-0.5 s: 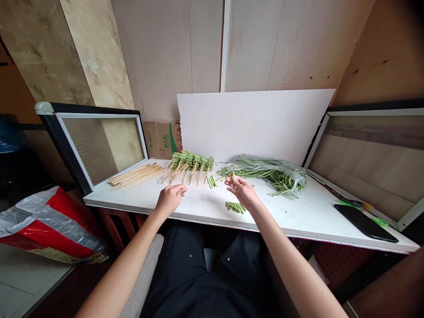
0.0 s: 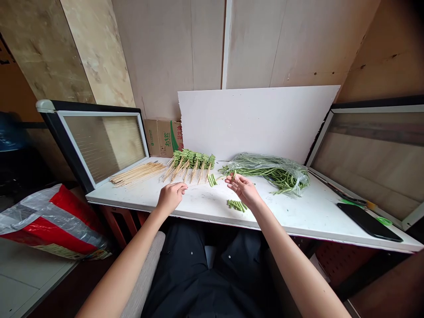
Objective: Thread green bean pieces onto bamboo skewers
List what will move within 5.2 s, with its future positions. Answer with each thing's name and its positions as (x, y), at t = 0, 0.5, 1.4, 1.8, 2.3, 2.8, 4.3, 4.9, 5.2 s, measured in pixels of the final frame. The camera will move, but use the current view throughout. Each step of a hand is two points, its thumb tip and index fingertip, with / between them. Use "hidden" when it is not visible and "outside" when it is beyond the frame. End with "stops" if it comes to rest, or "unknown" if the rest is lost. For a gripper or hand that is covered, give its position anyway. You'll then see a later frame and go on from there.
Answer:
short green bean piece: (235, 175) (233, 174) (231, 175) (231, 173) (226, 175) (234, 169) (221, 181) (218, 182) (212, 175)
left hand: (181, 189)/(187, 190) (179, 189)/(186, 190) (176, 189)/(184, 190) (177, 190)/(184, 191) (178, 195)/(186, 195) (191, 191)/(192, 193) (180, 192)/(189, 192) stops
right hand: (235, 176)/(232, 179) (235, 175)/(230, 178) (232, 175)/(229, 179) (232, 175)/(228, 177) (228, 177)/(225, 181) (235, 171)/(233, 173) (220, 180)/(220, 186) (218, 183)/(219, 186) (244, 192)/(246, 191)

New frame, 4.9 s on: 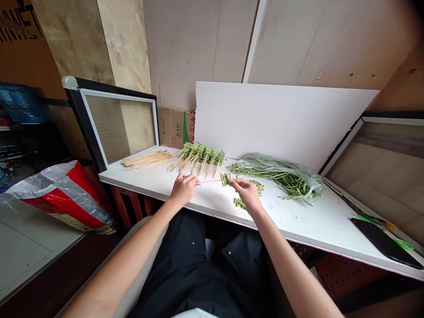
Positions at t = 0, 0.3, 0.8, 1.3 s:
short green bean piece: (229, 178) (223, 171) (227, 176) (231, 177)
short green bean piece: hidden hidden (253, 189) (254, 174)
right hand: (230, 179)/(229, 183) (253, 192)/(256, 191) (250, 189)/(252, 190) (258, 176)/(250, 174)

